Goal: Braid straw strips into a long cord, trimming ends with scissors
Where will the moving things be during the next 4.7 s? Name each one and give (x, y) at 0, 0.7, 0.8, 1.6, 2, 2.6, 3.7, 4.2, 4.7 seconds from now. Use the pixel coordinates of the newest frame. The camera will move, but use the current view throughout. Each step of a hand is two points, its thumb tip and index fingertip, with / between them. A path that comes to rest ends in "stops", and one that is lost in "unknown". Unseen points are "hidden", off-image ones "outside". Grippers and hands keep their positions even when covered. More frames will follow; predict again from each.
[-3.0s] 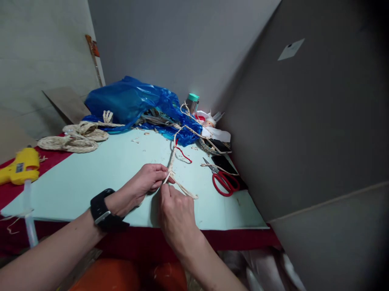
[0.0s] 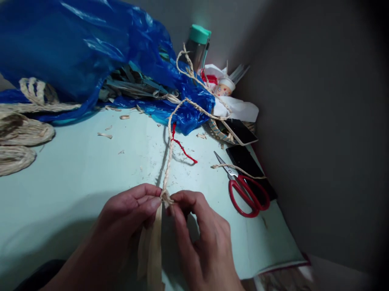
braided straw cord: (167, 174) (161, 162) (161, 165) (164, 171) (164, 168) (165, 166) (163, 174) (159, 163) (162, 167)
red-handled scissors: (239, 184) (237, 181) (231, 184) (204, 203) (193, 206) (186, 205) (185, 196) (192, 206) (182, 216)
short twisted straw piece: (238, 170) (238, 170) (238, 170) (208, 182) (203, 181) stops
left hand: (165, 199)/(167, 200) (152, 194)/(155, 187) (157, 194)/(160, 192) (162, 194)/(163, 180) (160, 194)/(164, 177) (158, 195)/(165, 178) (162, 192)/(166, 199) (154, 186)/(164, 185) (155, 196)/(164, 190)
right hand: (175, 210)/(169, 207) (249, 190)/(243, 181) (238, 193)/(237, 185) (204, 224)/(205, 184) (193, 222)/(191, 184) (190, 214)/(184, 189) (170, 196)/(176, 176) (181, 217)/(191, 194) (185, 233)/(186, 198)

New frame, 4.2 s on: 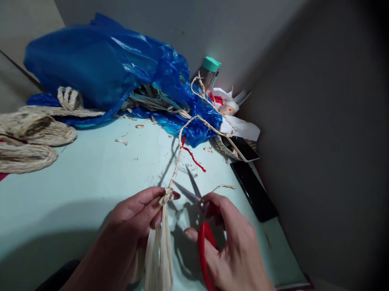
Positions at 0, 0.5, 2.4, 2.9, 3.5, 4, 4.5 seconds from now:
braided straw cord: (175, 172) (176, 176) (178, 180) (177, 180) (177, 178) (178, 179) (179, 186)
red-handled scissors: (204, 217) (194, 226) (195, 224) (197, 224) (238, 196) (243, 200) (243, 200)
left hand: (171, 194)/(176, 194) (170, 204)/(176, 199) (174, 204)/(179, 199) (179, 206)/(166, 232) (175, 205)/(177, 202) (179, 209)/(179, 202) (175, 218)/(179, 203)
right hand: (193, 227)/(202, 204) (196, 243)/(197, 208) (194, 234)/(196, 203) (200, 230)/(197, 206) (242, 204)/(242, 191) (182, 210)/(171, 202) (177, 210)/(166, 211)

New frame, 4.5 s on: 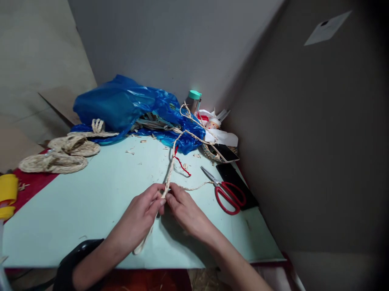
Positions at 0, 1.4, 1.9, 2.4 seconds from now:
left hand: (165, 196)/(170, 190) (174, 195)/(170, 204) (170, 201)/(172, 207) (168, 194)/(170, 199)
right hand: (168, 192)/(160, 194) (170, 197)/(166, 207) (176, 224)/(165, 220) (176, 193)/(171, 191)

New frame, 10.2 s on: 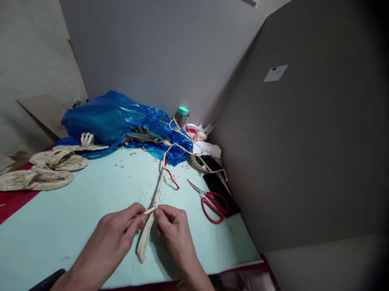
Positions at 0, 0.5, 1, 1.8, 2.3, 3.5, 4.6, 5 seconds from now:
left hand: (146, 214)/(147, 221) (152, 229)/(149, 240) (165, 211)/(164, 217) (158, 213)/(161, 216) (157, 215)/(160, 210) (164, 211)/(163, 218) (157, 216)/(155, 228) (158, 212)/(153, 224)
right hand: (156, 208)/(150, 226) (156, 211)/(147, 216) (157, 214)/(146, 217) (160, 232)/(152, 225) (156, 210)/(149, 211) (157, 220)/(150, 216) unknown

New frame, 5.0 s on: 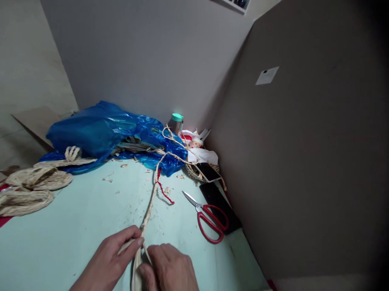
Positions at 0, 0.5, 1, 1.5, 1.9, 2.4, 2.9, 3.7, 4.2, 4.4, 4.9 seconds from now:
braided straw cord: (148, 215) (148, 211) (150, 203) (151, 198) (154, 192) (149, 185) (147, 186) (146, 187) (150, 190) (151, 191) (151, 193)
red string: (163, 191) (159, 177) (166, 187) (166, 186) (165, 178) (163, 170) (156, 167) (159, 166) (153, 167) (157, 167) (160, 166)
left hand: (145, 235)/(140, 249) (140, 234)/(142, 245) (140, 232)/(135, 249) (156, 174)/(152, 176) (162, 176)/(160, 173) (160, 173)/(159, 170) (156, 171)/(153, 169) (158, 170)/(156, 169) (156, 175)/(155, 174) (158, 174)/(155, 175) (160, 175)/(156, 177)
right hand: (147, 261)/(149, 262) (158, 181)/(159, 182) (160, 177)/(159, 176) (160, 176)/(160, 172) (162, 176)/(163, 170) (166, 169)/(161, 170) (158, 160)/(159, 155) (163, 160)/(158, 163) (152, 160)/(146, 159) (161, 163)/(153, 160) (162, 168)/(163, 172)

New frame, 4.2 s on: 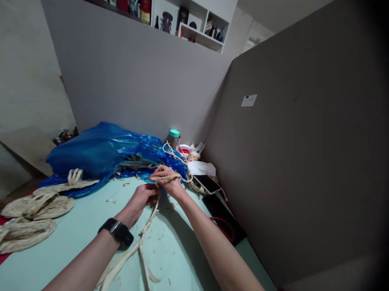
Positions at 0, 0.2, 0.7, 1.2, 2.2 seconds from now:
red string: (157, 184) (161, 183) (163, 183) (165, 188) (169, 182)
right hand: (156, 178)/(150, 177) (164, 180)/(157, 177) (166, 185)/(167, 188) (165, 185)/(167, 189) (161, 191)/(166, 187)

